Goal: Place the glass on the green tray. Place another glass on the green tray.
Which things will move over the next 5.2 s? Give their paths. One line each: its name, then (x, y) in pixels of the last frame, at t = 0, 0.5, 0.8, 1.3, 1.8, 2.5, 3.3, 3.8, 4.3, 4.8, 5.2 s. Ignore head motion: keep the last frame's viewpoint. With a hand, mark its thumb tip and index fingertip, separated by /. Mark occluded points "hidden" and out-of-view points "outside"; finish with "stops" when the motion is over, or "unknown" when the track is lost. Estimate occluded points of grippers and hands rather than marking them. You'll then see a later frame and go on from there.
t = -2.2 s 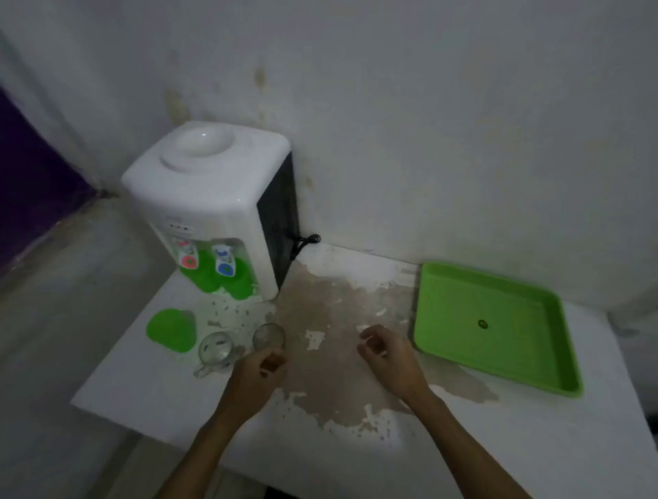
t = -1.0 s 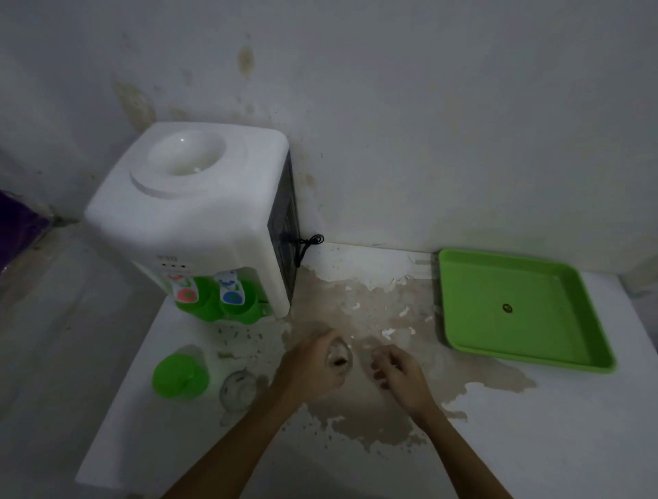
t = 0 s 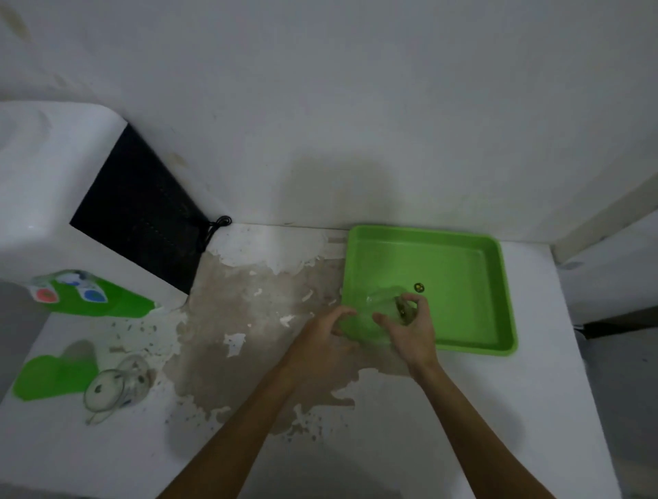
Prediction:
small clear glass: (382, 314) (373, 304) (369, 299) (377, 304) stops
patterned glass mug: (117, 387) (117, 387) (117, 387) (117, 387) (128, 382) (221, 332) (417, 331) (415, 313) stops
left hand: (355, 347)/(357, 314) (350, 329)/(353, 316) (321, 333)/(326, 316) (153, 377)/(153, 370) (126, 409)/(119, 367) (221, 364)/(205, 325) (387, 351)/(387, 330) (386, 322)/(388, 305) (361, 321)/(368, 310) (197, 361)/(199, 355) (45, 387)/(40, 374)
right hand: (373, 315)/(398, 299) (359, 317)/(377, 289) (353, 316)/(367, 288) (212, 369)/(211, 366) (154, 377)/(152, 376) (252, 333)/(249, 342) (414, 328)/(429, 316) (402, 327)/(420, 295) (402, 319)/(413, 302) (262, 339)/(259, 340) (139, 353)/(126, 357)

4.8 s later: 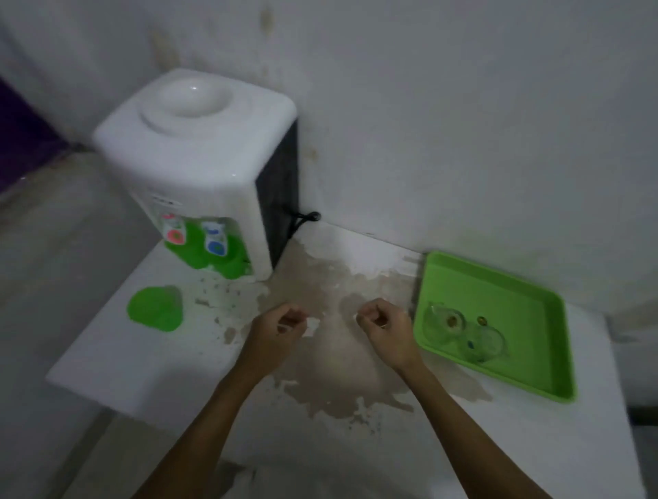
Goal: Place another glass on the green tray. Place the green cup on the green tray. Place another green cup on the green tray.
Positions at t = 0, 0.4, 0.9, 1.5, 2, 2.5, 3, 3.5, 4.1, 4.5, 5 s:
green plastic cup: (155, 308) (159, 310) (164, 302) (320, 304) (466, 371) (528, 347) (521, 354) (526, 360) stops
green plastic cup: (230, 259) (230, 259) (230, 259) (230, 259) (230, 259) (230, 259) (230, 259) (230, 259) (230, 259) (224, 261) (259, 293)
left hand: (304, 325)/(307, 320) (165, 313)/(166, 301) (158, 310)/(157, 281) (317, 311)/(314, 282) (468, 381)/(474, 352) (474, 348)/(476, 332) (468, 341)/(473, 330) (393, 328)/(402, 324) (211, 276)/(203, 251) (215, 274)/(212, 270) (247, 302)/(241, 301)
right hand: (362, 321)/(361, 321) (247, 306)/(238, 306) (238, 301)/(232, 301) (346, 303)/(339, 306) (496, 360)/(501, 360) (532, 354)/(564, 331) (525, 359)/(556, 337) (449, 333)/(445, 331) (275, 280)/(267, 282) (276, 274)/(268, 273) (302, 307)/(297, 306)

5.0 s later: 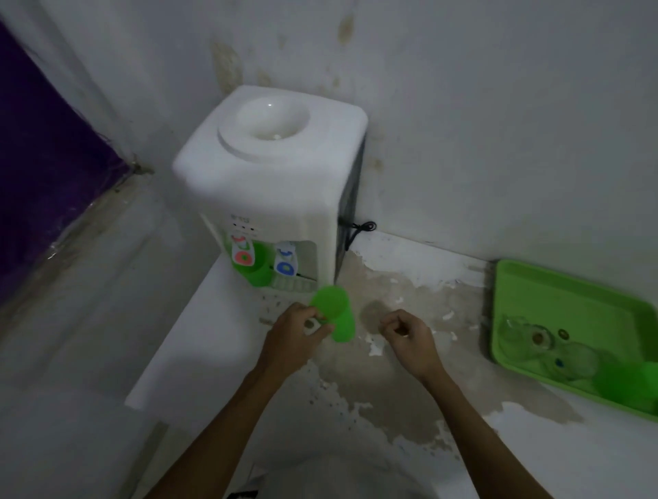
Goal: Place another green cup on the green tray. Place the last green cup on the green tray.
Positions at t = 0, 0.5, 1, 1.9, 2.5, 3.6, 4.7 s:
green plastic cup: (334, 313) (485, 334) (583, 310) (546, 307) stops
green plastic cup: (255, 265) (255, 265) (255, 265) (255, 265) (255, 265) (253, 264) (506, 331)
left hand: (331, 326)/(322, 324) (498, 363)/(497, 357) (542, 334)/(558, 329) (533, 315)/(540, 311) (372, 303)/(375, 298) (266, 270)/(239, 251) (546, 366)/(517, 308)
right hand: (384, 329)/(381, 329) (528, 340)/(491, 341) (618, 303)/(640, 293) (560, 312)/(574, 287) (411, 294)/(412, 289) (293, 288)/(298, 285) (542, 333)/(502, 335)

